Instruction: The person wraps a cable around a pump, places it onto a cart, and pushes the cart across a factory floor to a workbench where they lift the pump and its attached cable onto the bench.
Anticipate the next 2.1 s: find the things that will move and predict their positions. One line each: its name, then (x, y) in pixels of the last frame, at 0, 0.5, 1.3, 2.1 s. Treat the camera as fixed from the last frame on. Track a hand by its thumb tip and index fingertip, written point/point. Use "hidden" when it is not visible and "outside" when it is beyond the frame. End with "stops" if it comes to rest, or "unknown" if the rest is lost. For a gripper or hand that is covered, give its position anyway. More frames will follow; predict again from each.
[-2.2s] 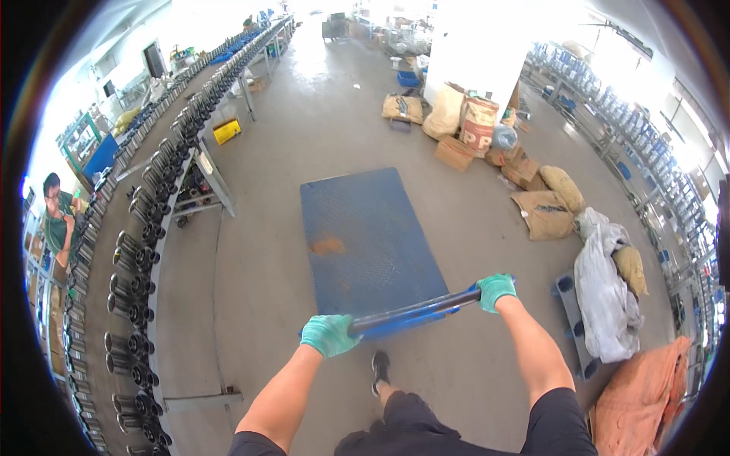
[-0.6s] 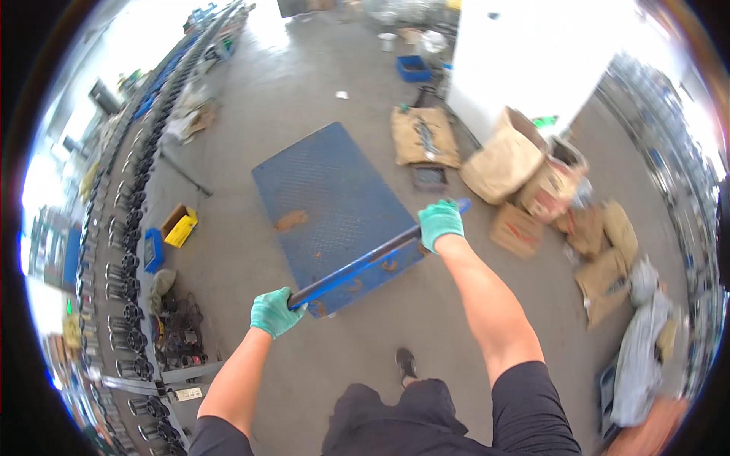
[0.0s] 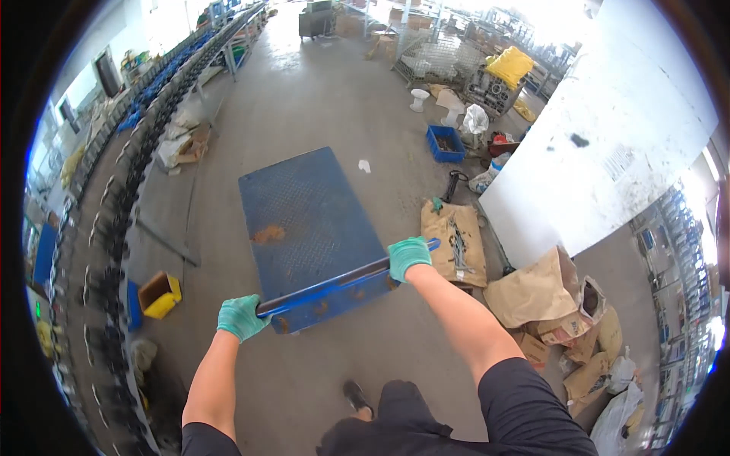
blue platform cart: (313, 234) (287, 124) (264, 53) (263, 33)
left hand: (266, 316)/(256, 310) (205, 181)/(206, 179) (243, 73)/(241, 77) (246, 45)/(244, 46)
right hand: (397, 262)/(396, 259) (307, 141)/(306, 143) (295, 59)/(297, 60) (281, 34)/(282, 35)

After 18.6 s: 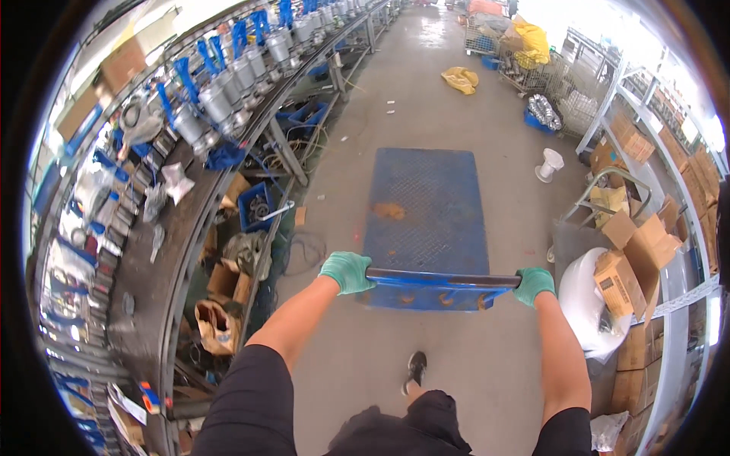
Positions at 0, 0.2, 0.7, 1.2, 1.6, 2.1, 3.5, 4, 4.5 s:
blue platform cart: (427, 225) (430, 191) (428, 128) (427, 93) (419, 73) (417, 58) (424, 29) (425, 24) (428, 20)
left hand: (371, 282)/(362, 274) (389, 214)/(379, 208) (408, 111)/(401, 111) (409, 66)/(403, 66) (402, 47)/(398, 47) (392, 34)/(389, 34) (409, 11)/(408, 12) (415, 7)/(414, 8) (420, 5)/(419, 6)
right hand: (519, 287)/(518, 283) (520, 223)/(518, 221) (499, 124)/(498, 125) (475, 73)/(474, 74) (456, 51)/(456, 52) (436, 35)/(437, 37) (437, 14)/(438, 14) (441, 10)/(441, 11) (444, 8)/(444, 8)

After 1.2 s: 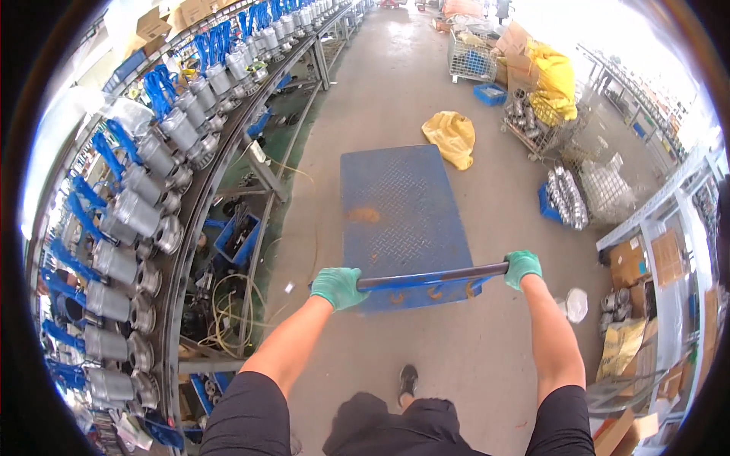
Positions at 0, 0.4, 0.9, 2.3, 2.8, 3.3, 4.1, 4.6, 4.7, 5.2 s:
blue platform cart: (405, 223) (390, 157) (384, 108) (392, 44) (393, 34) (397, 28) (395, 19) stops
left hand: (367, 289)/(354, 280) (353, 164)/(344, 161) (338, 93)/(334, 92) (371, 25)/(369, 26) (379, 17)/(378, 18) (387, 11)/(385, 12) (386, 6)/(384, 6) (384, 4)/(382, 4) (383, 3)/(382, 3) (389, 1)/(387, 1)
right hand: (511, 271)/(506, 267) (467, 159)/(466, 159) (420, 91)/(420, 92) (411, 26)/(412, 27) (415, 19)/(415, 20) (418, 14)/(418, 14) (411, 7)/(412, 7) (407, 4)/(407, 4) stops

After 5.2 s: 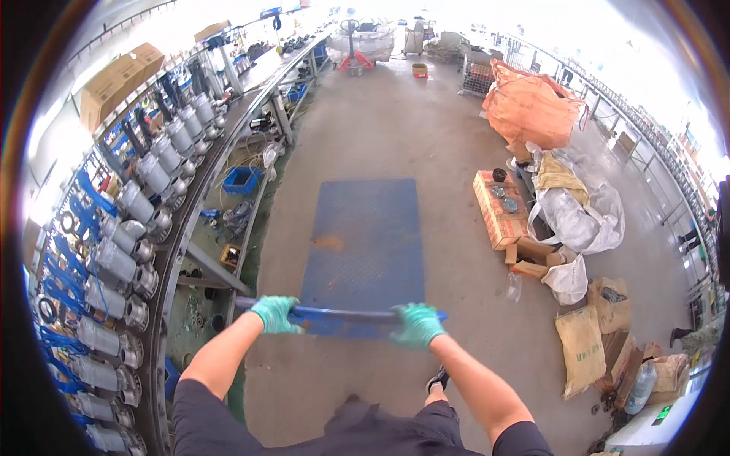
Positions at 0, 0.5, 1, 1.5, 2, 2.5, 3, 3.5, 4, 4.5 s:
left hand: (304, 330)/(294, 311) (381, 303)/(373, 312) (379, 291)/(371, 307) (430, 197)/(429, 211) (428, 200)/(435, 210) (373, 148)/(375, 154) (367, 151)/(372, 154) (315, 155)/(319, 158) (279, 147)/(282, 151) (273, 142)/(276, 146)
right hand: (394, 334)/(395, 310) (515, 285)/(508, 290) (518, 222)/(517, 234) (501, 170)/(501, 180) (456, 128)/(458, 135) (429, 111)/(433, 114) (336, 111)/(338, 113) (247, 98)/(246, 102) (182, 105)/(182, 111) (201, 90)/(204, 93)

